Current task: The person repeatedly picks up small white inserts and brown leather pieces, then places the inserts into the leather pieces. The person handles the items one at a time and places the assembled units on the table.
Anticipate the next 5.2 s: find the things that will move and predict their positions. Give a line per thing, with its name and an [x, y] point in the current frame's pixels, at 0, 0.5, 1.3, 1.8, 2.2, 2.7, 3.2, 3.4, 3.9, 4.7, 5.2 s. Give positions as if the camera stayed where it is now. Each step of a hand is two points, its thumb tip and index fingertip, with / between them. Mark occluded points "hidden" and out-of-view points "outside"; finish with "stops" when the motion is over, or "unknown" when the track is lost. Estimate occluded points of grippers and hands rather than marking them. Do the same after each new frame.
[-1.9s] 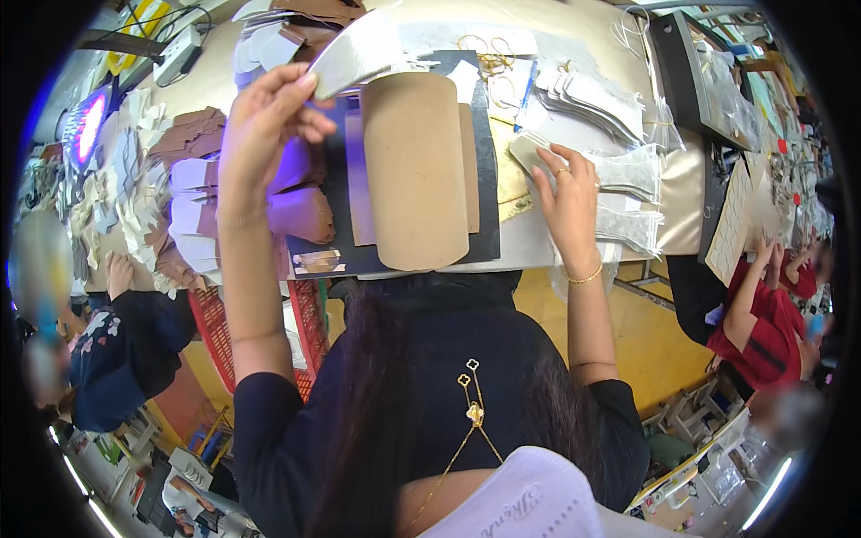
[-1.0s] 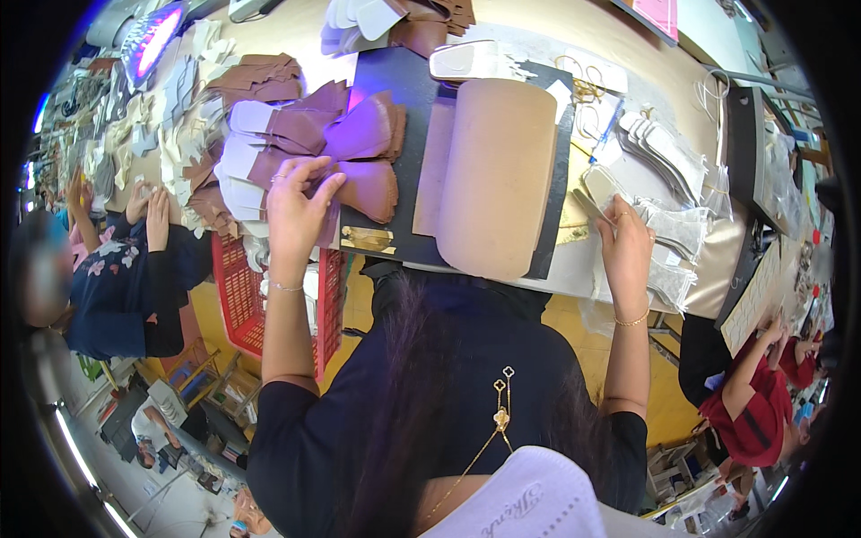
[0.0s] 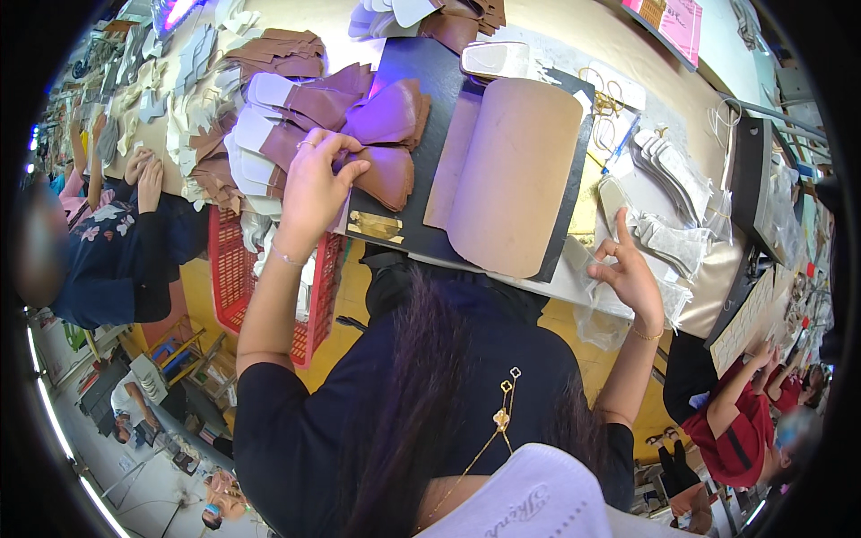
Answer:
white insert: [579, 258] [577, 273] [606, 205] [534, 216] [531, 216] [528, 212] [520, 210] [533, 197] [500, 54] stops
brown leather piece: [383, 175] [384, 163] [523, 212] [512, 231] [513, 233] [518, 232] [516, 233] hidden hidden hidden hidden
white insert: hidden hidden hidden hidden hidden hidden [617, 205] [617, 205] [617, 205] [634, 226] [615, 232]
left hand: [363, 164]/[352, 148] [361, 180]/[351, 176] [499, 175]/[487, 184] [495, 161]/[489, 196] [499, 185]/[490, 197] [496, 189]/[488, 191] [491, 188]/[482, 190] [488, 160]/[486, 162] [454, 40]/[443, 44] [341, 162]/[342, 140] [347, 153]/[342, 135]
right hand: [589, 269]/[601, 264] [594, 279]/[603, 274] [622, 222]/[618, 212] [558, 203]/[555, 194] [555, 207]/[557, 198] [513, 250]/[561, 174] [513, 291]/[555, 190] [588, 240]/[599, 200] [615, 213]/[625, 197] [586, 213]/[590, 213] [580, 215]/[584, 212]

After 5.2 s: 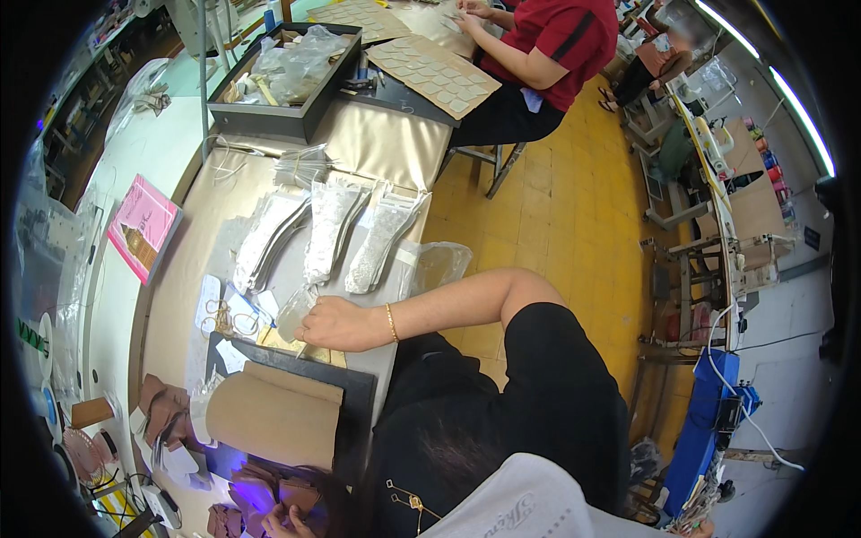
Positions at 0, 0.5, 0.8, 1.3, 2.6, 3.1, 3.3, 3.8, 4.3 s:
white insert: [304, 344] [308, 351] [329, 366] [300, 340] [285, 446] [290, 438] [285, 441] [284, 449] [194, 415]
brown leather piece: hidden hidden hidden [256, 488] [312, 441] [320, 426] [316, 432] [312, 448] hidden
left hand: [293, 506]/[282, 506] [291, 509]/[279, 508] [297, 507]/[284, 505] [241, 502]/[239, 500] [259, 455]/[287, 452] [280, 450]/[286, 447] [281, 451]/[287, 450] [282, 454]/[288, 453] [191, 438]/[198, 435]
right hand: [321, 333]/[317, 332] [326, 336]/[319, 333] [346, 358]/[337, 349] [314, 345]/[312, 332] [281, 423]/[280, 413] [288, 414]/[276, 385] [275, 415]/[244, 375] [335, 466]/[265, 429] [312, 303]/[290, 292]

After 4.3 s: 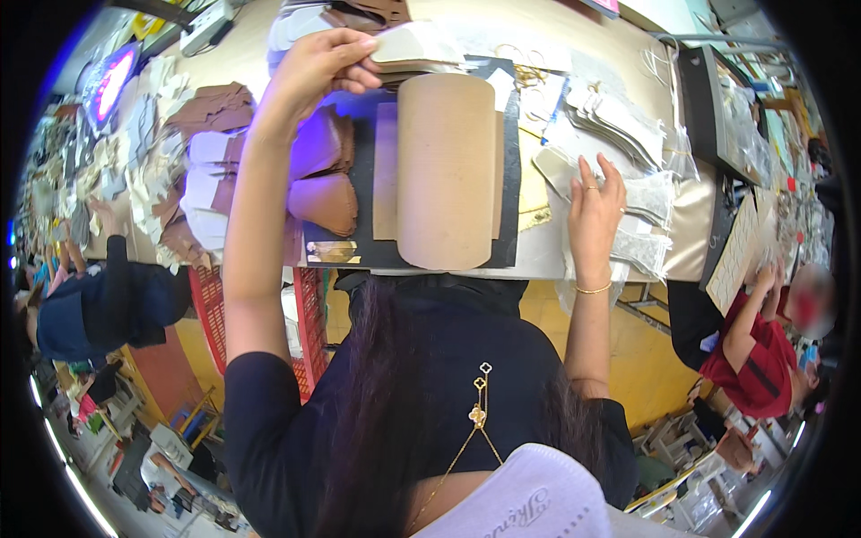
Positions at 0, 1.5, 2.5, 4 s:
white insert: [556, 169] [556, 178] [548, 173] [454, 189]
brown leather piece: [324, 202] [314, 196] [377, 162] [453, 214]
left hand: [373, 43]/[374, 51] [282, 153]/[273, 152] [330, 172]/[312, 159] [428, 178]/[419, 188]
right hand: [571, 183]/[579, 159] [554, 190]/[566, 187] [553, 187]/[553, 171] [493, 160]/[509, 135]

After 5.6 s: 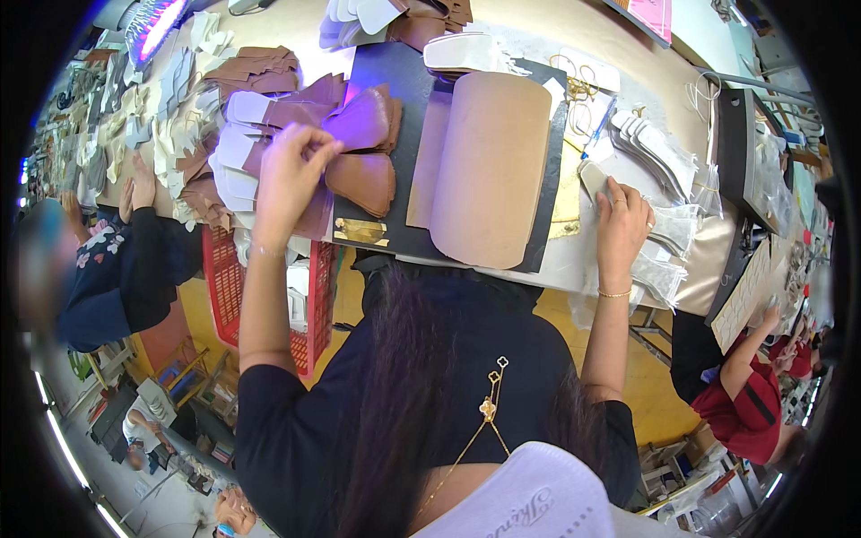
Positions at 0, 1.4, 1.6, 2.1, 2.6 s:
white insert: [596, 183] [588, 233] [586, 240] [603, 228] [528, 189]
brown leather piece: [361, 182] [356, 181] [353, 187] [508, 183] [484, 168]
left hand: [341, 141]/[330, 135] [336, 197]/[330, 195] [331, 212]/[326, 210] [473, 151]/[466, 149] [452, 126]/[463, 158]
right hand: [602, 197]/[612, 179] [591, 231]/[612, 234] [590, 237]/[610, 240] [612, 223]/[623, 222] [543, 176]/[548, 165]

